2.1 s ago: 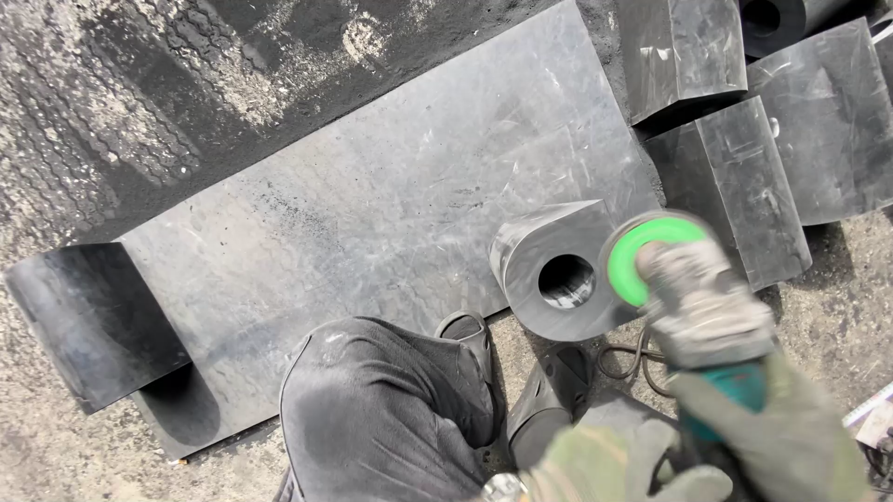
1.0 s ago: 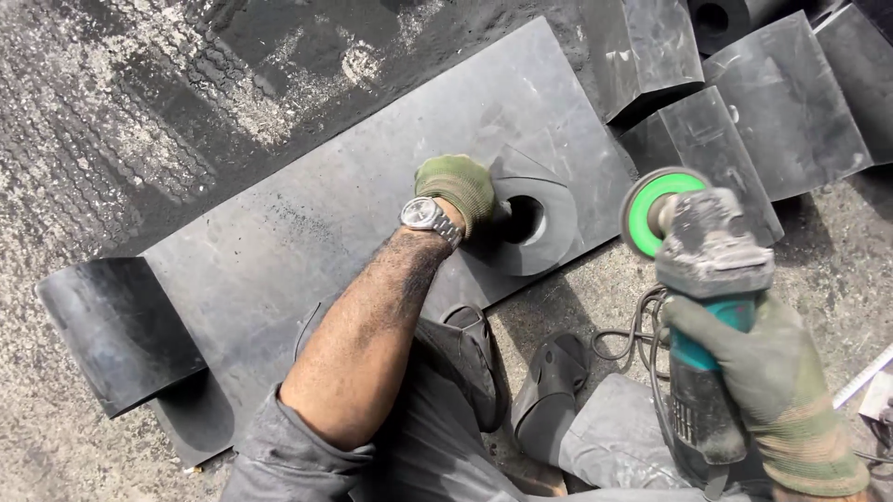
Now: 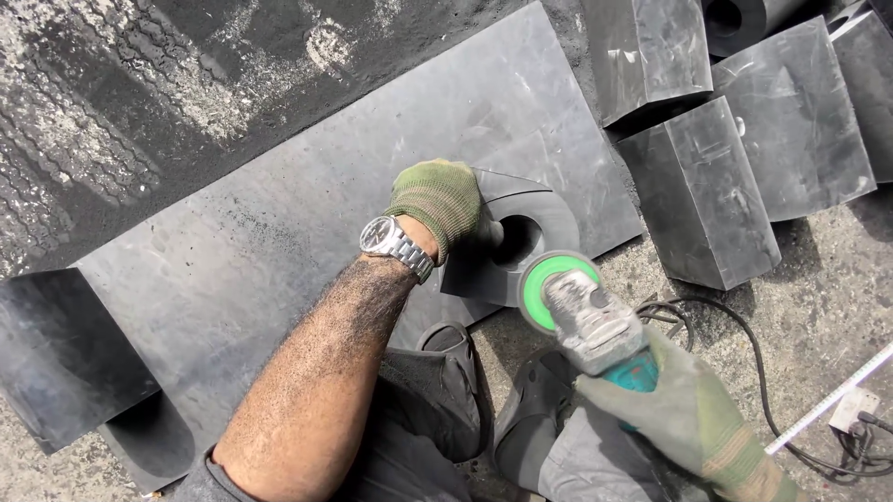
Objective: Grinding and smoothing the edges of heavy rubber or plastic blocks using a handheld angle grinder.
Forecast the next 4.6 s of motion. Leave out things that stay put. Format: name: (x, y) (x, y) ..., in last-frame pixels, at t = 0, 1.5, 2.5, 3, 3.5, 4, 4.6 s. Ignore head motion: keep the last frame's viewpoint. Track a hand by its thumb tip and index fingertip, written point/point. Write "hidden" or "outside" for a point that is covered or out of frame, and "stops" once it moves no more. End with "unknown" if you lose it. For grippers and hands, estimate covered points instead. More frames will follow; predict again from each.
teal angle grinder with green disc: (611, 351) (620, 358) (615, 377) (591, 399) (673, 358) (602, 386) (584, 391)
left hand: (497, 236)/(457, 209) (494, 196)/(486, 186) (491, 194)/(485, 186) (488, 191)/(484, 186) (489, 189)/(482, 187) (491, 194)/(485, 187) (494, 191)/(493, 186)
right hand: (581, 392)/(611, 354) (592, 392)/(611, 346) (591, 414)/(608, 371) (580, 436)/(597, 377) (645, 393)/(657, 357) (579, 416)/(602, 383) (570, 430)/(582, 379)

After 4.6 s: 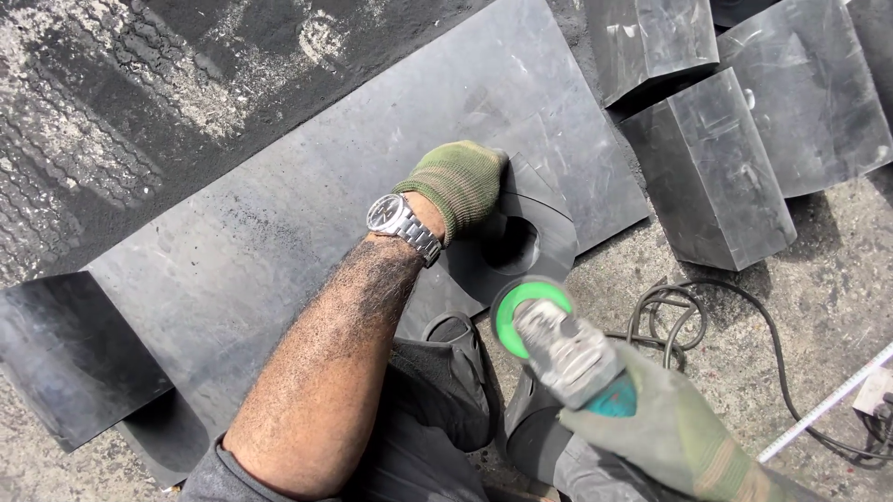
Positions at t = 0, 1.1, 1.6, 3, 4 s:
teal angle grinder with green disc: (586, 376) (614, 372) (590, 382) (599, 350) (817, 311)
left hand: (489, 178)/(490, 173) (504, 193)/(506, 193) (497, 192)/(497, 193) (489, 199)/(496, 196) (511, 230)/(481, 200)
right hand: (571, 416)/(584, 365) (591, 413)/(609, 359) (583, 421)/(598, 355) (571, 400)/(593, 358) (780, 327)/(760, 301)

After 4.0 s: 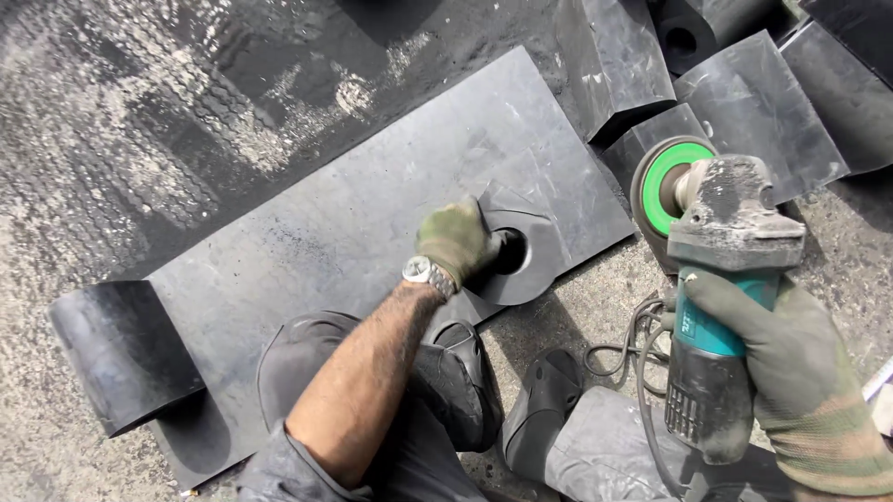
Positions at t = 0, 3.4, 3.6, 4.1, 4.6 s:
teal angle grinder with green disc: (730, 272) (572, 308) (557, 327) (554, 338) (576, 318)
black D-shaped rubber block with hole: (508, 248) (506, 280) stops
right hand: (701, 284)/(691, 272) (546, 347)/(576, 329) (540, 350)/(566, 325) (535, 361)/(553, 331) (551, 354)/(572, 336)

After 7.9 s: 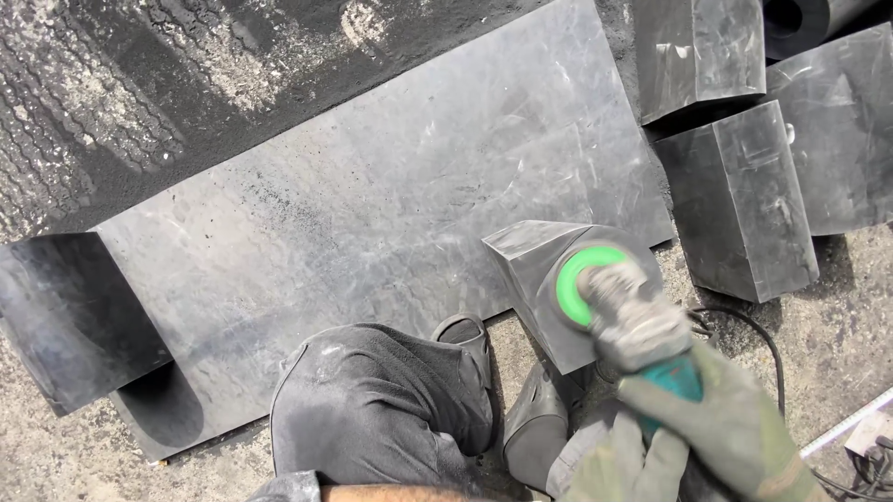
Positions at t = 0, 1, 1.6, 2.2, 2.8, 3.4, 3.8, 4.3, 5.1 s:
teal angle grinder with green disc: (649, 349) (623, 341) (758, 358) (537, 337) (530, 337) (563, 333) (573, 331) (543, 353) (603, 337)
right hand: (622, 400)/(636, 359) (602, 377)/(621, 354) (739, 386)/(698, 384) (536, 392)/(532, 352) (523, 388)/(519, 351) (565, 379)/(548, 365) (580, 376)/(566, 362) (558, 392)/(555, 380) (603, 379)/(576, 368)

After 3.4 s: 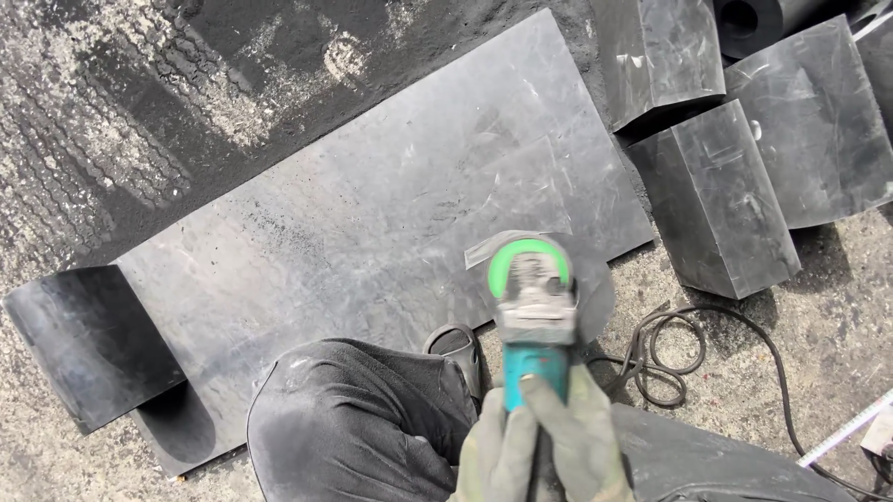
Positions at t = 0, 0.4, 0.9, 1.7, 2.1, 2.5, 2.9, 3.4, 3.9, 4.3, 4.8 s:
teal angle grinder with green disc: (537, 332) (549, 330) (527, 354) (580, 334) (586, 336) (614, 337) (620, 328) (611, 321) (575, 333) (594, 340) (564, 351)
left hand: (547, 438)/(532, 397) (552, 425)/(551, 392) (549, 437)/(536, 409) (583, 441)/(578, 406) (588, 448)/(570, 411) (600, 450)/(587, 412) (601, 444)/(588, 409) (586, 417)/(568, 394) (590, 449)/(577, 408) (602, 455)/(587, 425) (596, 448)/(586, 411)
right hand: (544, 377)/(529, 364) (558, 373)/(548, 361) (539, 390)/(539, 379) (581, 375)/(558, 366) (583, 380)/(557, 371) (605, 379)/(573, 369) (609, 374)/(571, 369) (606, 360)/(574, 352) (585, 372)/(565, 361) (593, 378)/(567, 371) (579, 388)/(563, 380)

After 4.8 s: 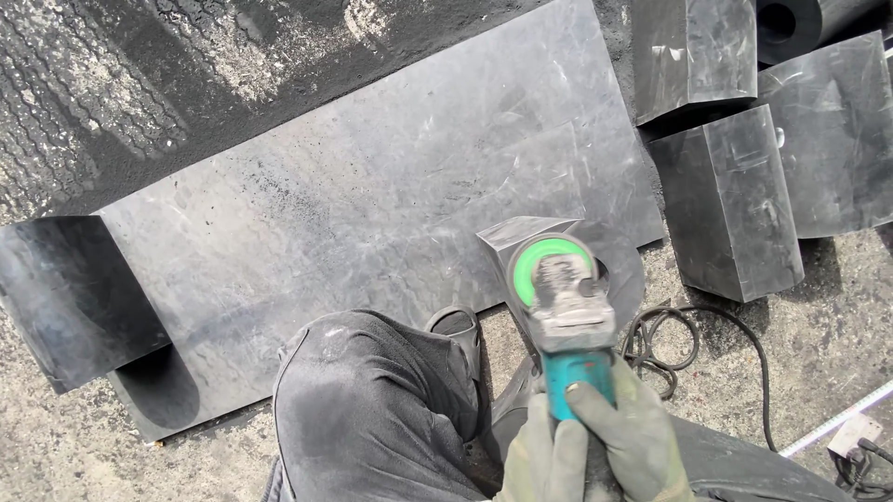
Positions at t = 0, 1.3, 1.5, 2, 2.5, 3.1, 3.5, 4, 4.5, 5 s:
teal angle grinder with green disc: (575, 339) (577, 335) (606, 317) (576, 340) (577, 343) (629, 329) (619, 330) (603, 337) (581, 345) (622, 325)
left hand: (600, 437)/(595, 400) (577, 423)/(567, 420) (608, 429)/(596, 403) (574, 427)/(572, 408) (585, 435)/(573, 419) (606, 440)/(601, 416) (602, 440)/(596, 417) (611, 440)/(602, 418) (602, 434)/(595, 411) (604, 431)/(591, 410)
right hand: (588, 376)/(569, 368) (581, 386)/(567, 369) (607, 359)/(572, 354) (590, 380)/(570, 367) (583, 394)/(566, 374) (621, 373)/(589, 366) (609, 379)/(585, 368) (609, 380)/(586, 364) (590, 389)/(575, 368) (609, 377)/(585, 365)

